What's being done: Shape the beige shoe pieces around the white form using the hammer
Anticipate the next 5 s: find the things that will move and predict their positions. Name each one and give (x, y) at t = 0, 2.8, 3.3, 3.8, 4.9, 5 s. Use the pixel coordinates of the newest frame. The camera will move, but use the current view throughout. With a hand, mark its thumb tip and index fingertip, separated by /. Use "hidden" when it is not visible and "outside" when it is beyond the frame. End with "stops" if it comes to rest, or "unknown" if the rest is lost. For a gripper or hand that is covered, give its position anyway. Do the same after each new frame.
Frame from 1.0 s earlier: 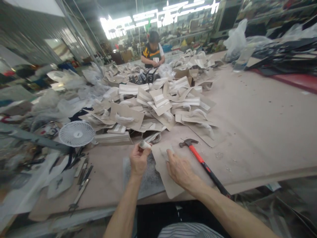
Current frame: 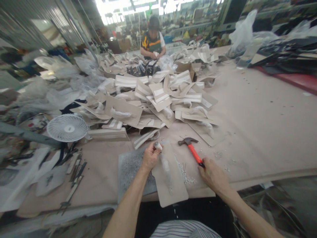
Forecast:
white cylindrical metal punch: (158, 146) hidden (145, 158) (143, 158) (153, 148) (154, 148)
beige panel with white handle: (203, 132) (203, 132) (204, 135) (175, 163) (166, 174) (166, 174)

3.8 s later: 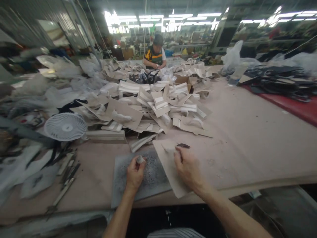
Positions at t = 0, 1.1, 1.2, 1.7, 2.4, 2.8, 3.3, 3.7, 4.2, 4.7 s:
red and black claw hammer: (184, 147) (194, 168) (194, 168) (188, 153) (179, 159) (196, 164) (196, 164) (196, 164) (195, 163) (193, 165)
white cylindrical metal punch: (140, 161) (151, 152) (151, 152) (156, 152) (155, 152) (155, 152) (141, 140) (154, 152) stops
beige panel with white handle: (172, 167) (162, 179) (162, 179) (162, 178) (162, 180) (162, 179) (161, 181) (164, 185) stops
left hand: (145, 161)/(142, 157) (154, 152)/(153, 149) (155, 152)/(153, 149) (157, 154)/(158, 152) (157, 155)/(158, 154) (157, 155)/(158, 152) (148, 144)/(145, 138) (158, 154)/(157, 150) (158, 155)/(158, 152) (159, 156)/(159, 153)
right hand: (177, 151)/(175, 146) (194, 170)/(195, 167) (194, 171)/(195, 170) (184, 157)/(187, 165) (179, 162)/(181, 166) (178, 169)/(171, 159) (162, 169)/(160, 167) (156, 169)/(158, 166) (194, 168)/(196, 164) (191, 168)/(192, 168)

